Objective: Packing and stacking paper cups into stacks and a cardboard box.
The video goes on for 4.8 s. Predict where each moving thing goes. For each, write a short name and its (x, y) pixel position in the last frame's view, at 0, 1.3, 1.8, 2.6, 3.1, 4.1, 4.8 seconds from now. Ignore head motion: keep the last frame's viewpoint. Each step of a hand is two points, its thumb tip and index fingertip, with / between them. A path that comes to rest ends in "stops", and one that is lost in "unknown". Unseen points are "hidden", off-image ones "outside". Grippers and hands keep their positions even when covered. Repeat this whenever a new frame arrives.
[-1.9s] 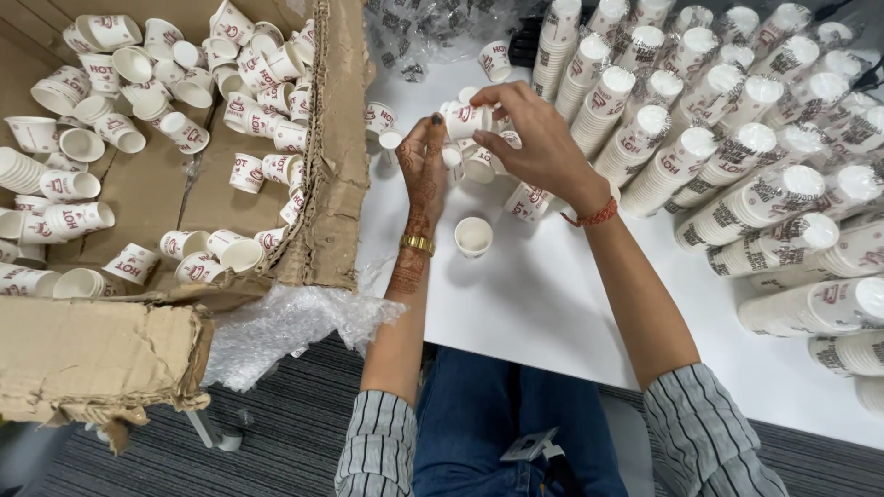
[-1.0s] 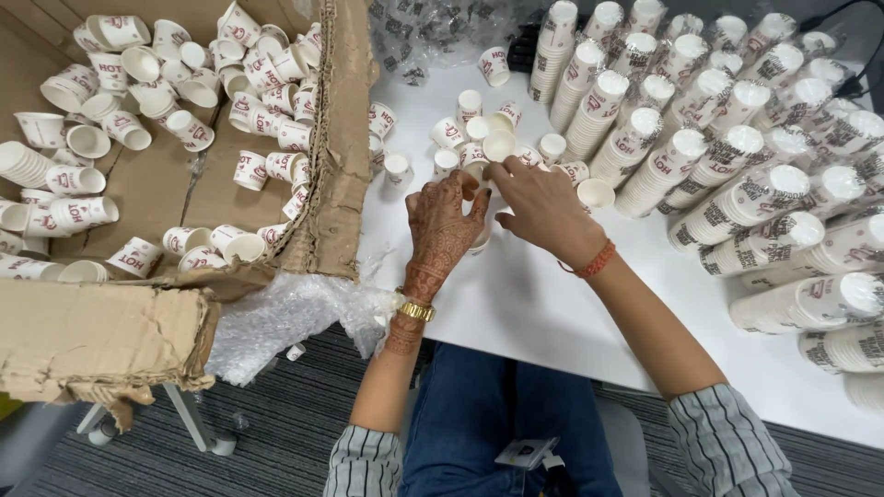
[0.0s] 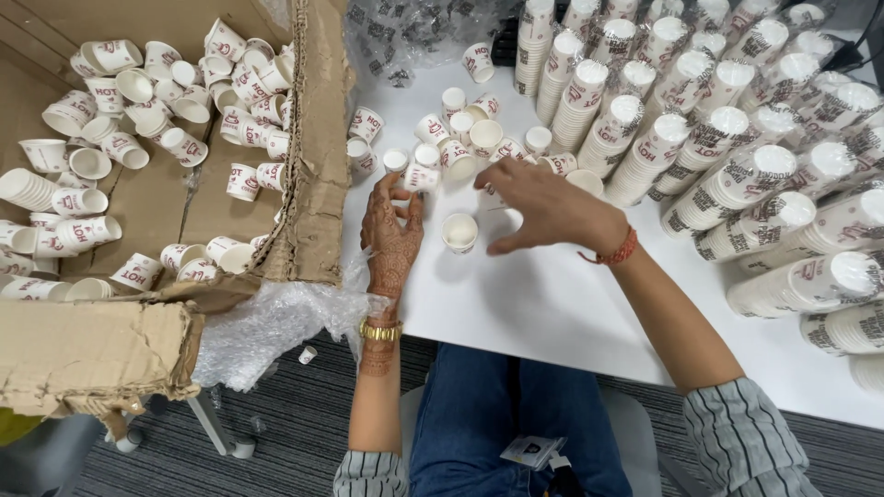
stack of paper cups: (460, 232) (462, 246) (470, 251) (516, 246) (525, 255) (556, 261) (556, 261)
white paper cup: (584, 185) (584, 185) (584, 185) (584, 185) (584, 185) (569, 204) (560, 211)
white paper cup: (420, 178) (420, 178) (420, 178) (420, 178) (420, 178) (530, 219) hidden
left hand: (421, 201)/(411, 187) (453, 271)/(468, 231) (472, 259)/(471, 225) (527, 264)/(502, 226) (535, 275)/(485, 210) (526, 234)/(502, 193) (561, 293)/(529, 239)
right hand: (494, 246)/(482, 182) (526, 223)/(512, 191) (576, 369)/(576, 292) (581, 261)/(574, 247) (520, 247)/(516, 211) (562, 228)/(574, 187) (551, 217)/(560, 205)

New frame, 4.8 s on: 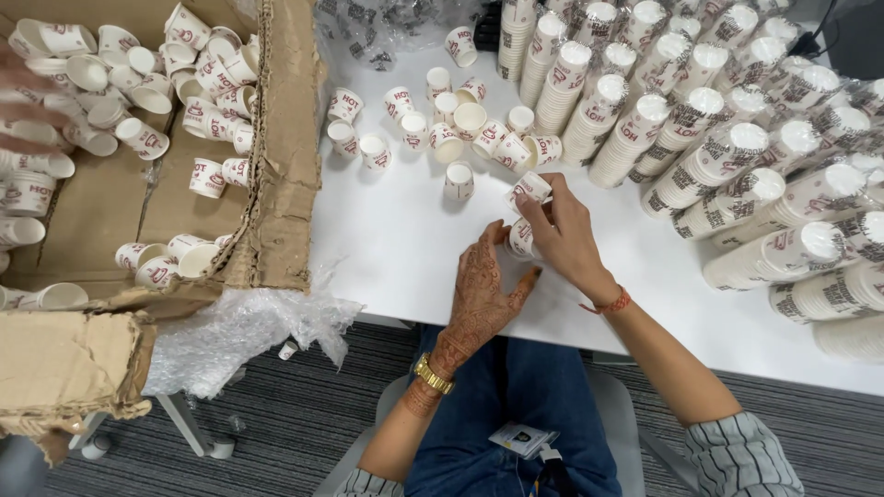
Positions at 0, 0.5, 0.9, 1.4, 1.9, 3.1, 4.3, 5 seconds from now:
stack of paper cups: (522, 240) (522, 240) (522, 240) (488, 231) stops
white paper cup: (459, 179) (459, 179) (459, 179) (459, 179) (479, 183) hidden hidden hidden
white paper cup: (530, 192) (508, 181) (539, 215) hidden hidden hidden hidden hidden
white paper cup: (543, 149) (543, 149) (543, 149) (543, 149) hidden (515, 212) hidden hidden
left hand: (533, 275)/(500, 222) (499, 257)/(490, 227) (492, 261)/(482, 230) (464, 269)/(443, 221) (452, 273)/(445, 230) (471, 263)/(464, 231) (471, 250)/(459, 212) (495, 255)/(468, 225)
right hand: (521, 198)/(531, 187) (501, 193)/(513, 168) (535, 228)/(546, 194) (479, 235)/(480, 198) (477, 182)/(492, 156) (522, 228)/(516, 189) (497, 246)/(496, 195) (497, 160)/(471, 123)

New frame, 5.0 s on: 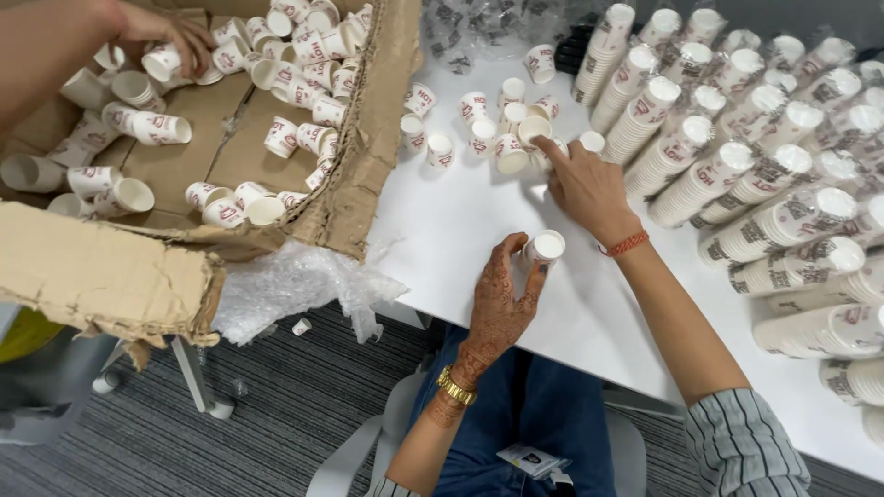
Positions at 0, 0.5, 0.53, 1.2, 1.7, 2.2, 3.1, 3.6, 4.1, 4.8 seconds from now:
stack of paper cups: (543, 250) (532, 251) (532, 251) (532, 251) (537, 247) (537, 250) (541, 258) (541, 258) (541, 258) (561, 262)
white paper cup: (412, 133) (412, 133) (412, 133) (412, 133) (412, 133) (412, 133) (412, 133) (412, 133) (408, 129) (571, 248)
white paper cup: (439, 149) (439, 149) (439, 149) (439, 149) (439, 149) (439, 149) (460, 153) hidden hidden hidden
white paper cup: (590, 145) (590, 145) (590, 145) (590, 145) (590, 145) (590, 145) (551, 235) hidden hidden hidden
white paper cup: hidden (499, 156) (499, 156) (499, 156) (499, 156) (499, 156) (499, 156) (499, 156) (536, 170) (603, 195)
white paper cup: hidden (534, 190) (531, 197) (546, 225) hidden hidden hidden hidden hidden hidden
white paper cup: hidden (509, 170) (506, 180) (496, 235) (490, 238) (535, 242) hidden hidden hidden hidden
left hand: (543, 269)/(521, 235) (492, 242)/(477, 212) (488, 241)/(473, 210) (500, 246)/(482, 218) (500, 249)/(483, 220) (548, 262)/(533, 222) (485, 167)/(468, 130) (543, 285)/(534, 215) (438, 152)/(424, 113) (578, 270)/(579, 225)
right hand: (560, 176)/(543, 135) (539, 213)/(528, 173) (538, 219)/(524, 179) (553, 252)/(547, 210) (531, 269)/(546, 226) (554, 266)/(553, 225) (542, 249)/(556, 204) (577, 263)/(578, 200) (467, 164)/(472, 127) (605, 207)/(631, 168)

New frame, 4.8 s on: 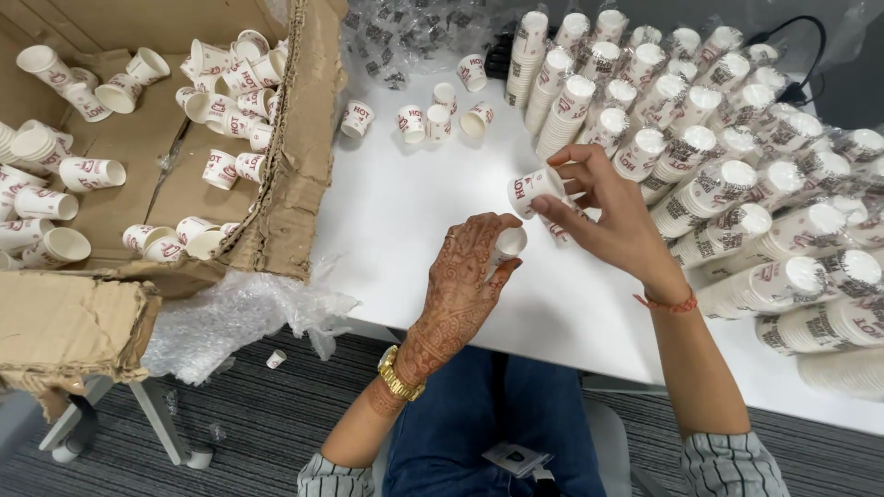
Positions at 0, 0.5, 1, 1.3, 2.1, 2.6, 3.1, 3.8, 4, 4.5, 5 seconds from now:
white paper cup: (410, 123) (410, 123) (410, 123) (410, 123) (395, 122) (371, 129) (399, 132) (410, 126) (431, 137) (416, 163) (544, 259)
white paper cup: (438, 121) (438, 121) (438, 121) (438, 121) (435, 127) (430, 143) (443, 140) (454, 138) (465, 139) (522, 174) hidden
white paper cup: (535, 192) (518, 205) (537, 216) hidden hidden hidden hidden hidden hidden hidden hidden
left hand: (521, 264)/(515, 222) (519, 274)/(482, 224) (509, 293)/(467, 234) (441, 218)/(418, 175) (426, 153)/(400, 123) (404, 152)/(372, 124) (428, 151)/(397, 123) (433, 149)/(428, 132) (439, 150)/(438, 139) (441, 189)/(419, 149) (519, 252)/(509, 208)
right hand: (536, 202)/(556, 165) (512, 231)/(544, 194) (526, 233)/(547, 186) (495, 272)/(498, 216) (427, 126)/(435, 101) (421, 148)/(445, 123) (432, 168)/(443, 124) (466, 146)/(470, 126) (461, 157)/(464, 114) (518, 187)/(511, 158) (552, 252)/(546, 205)

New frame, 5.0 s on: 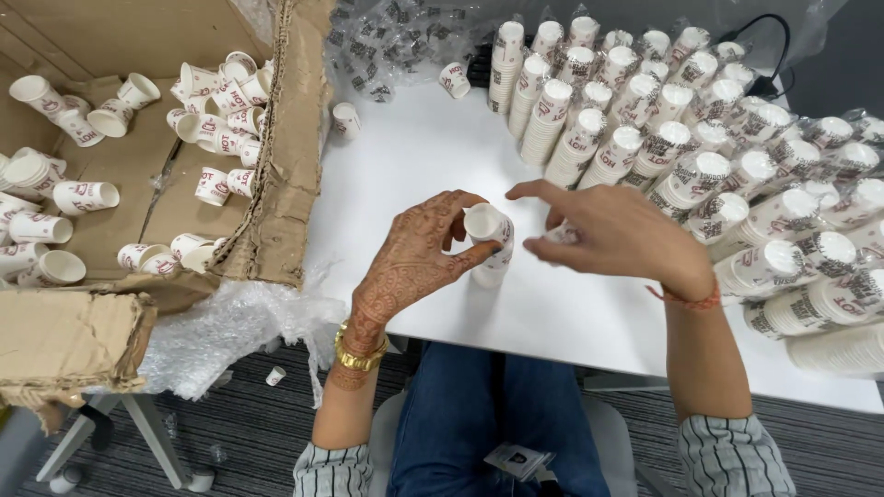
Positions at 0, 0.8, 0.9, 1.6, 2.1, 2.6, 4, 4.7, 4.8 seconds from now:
white paper cup: (454, 80) (454, 80) (454, 80) (454, 80) (454, 80) (454, 80) (491, 236) hidden hidden
white paper cup: (345, 120) (345, 120) (345, 120) (345, 120) (345, 120) hidden (472, 198) hidden hidden
left hand: (498, 248)/(486, 206) (556, 300)/(546, 238) (553, 298)/(556, 250) (495, 258)/(467, 218) (513, 254)/(505, 214) (407, 153)/(382, 116) (496, 212)/(489, 158) (516, 283)/(494, 238) (509, 288)/(487, 246)
right hand: (529, 246)/(522, 202) (540, 199)/(520, 178) (538, 203)/(519, 184) (489, 271)/(493, 229) (496, 286)/(500, 239) (435, 120)/(426, 78) (487, 273)/(480, 235) (493, 310)/(509, 280) (496, 309)/(511, 273)

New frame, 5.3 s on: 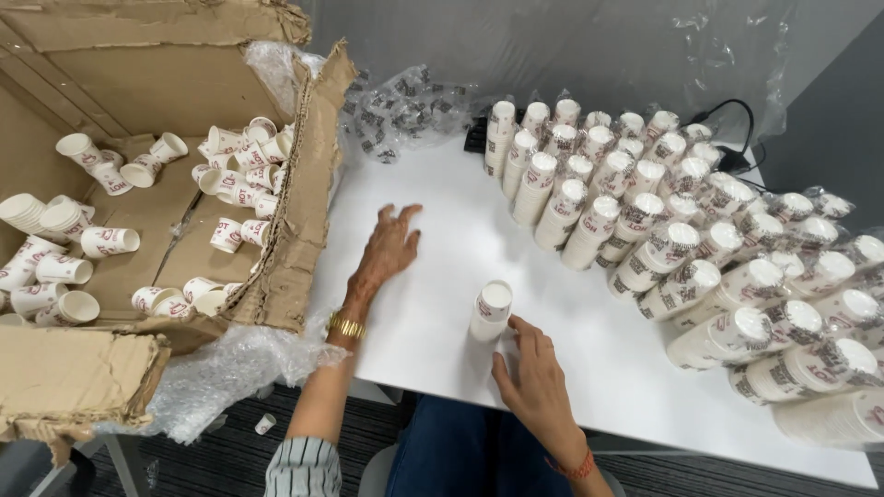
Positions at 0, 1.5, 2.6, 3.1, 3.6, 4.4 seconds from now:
stack of paper cups: (490, 311) (490, 311) (490, 311) (490, 311) (527, 301) (469, 313)
clear plastic sleeve: hidden (537, 302) (574, 438) (555, 494) (555, 485) (547, 426)
left hand: (419, 237)/(419, 207) (481, 315)/(473, 247) (499, 470)/(490, 450) (477, 461)/(483, 465) (484, 461)/(491, 464) (461, 426)/(469, 419)
right hand: (497, 357)/(514, 317) (574, 308)/(546, 287) (533, 440)/(539, 424) (476, 347)/(508, 286) (500, 315)/(499, 304) (495, 379)/(518, 332)

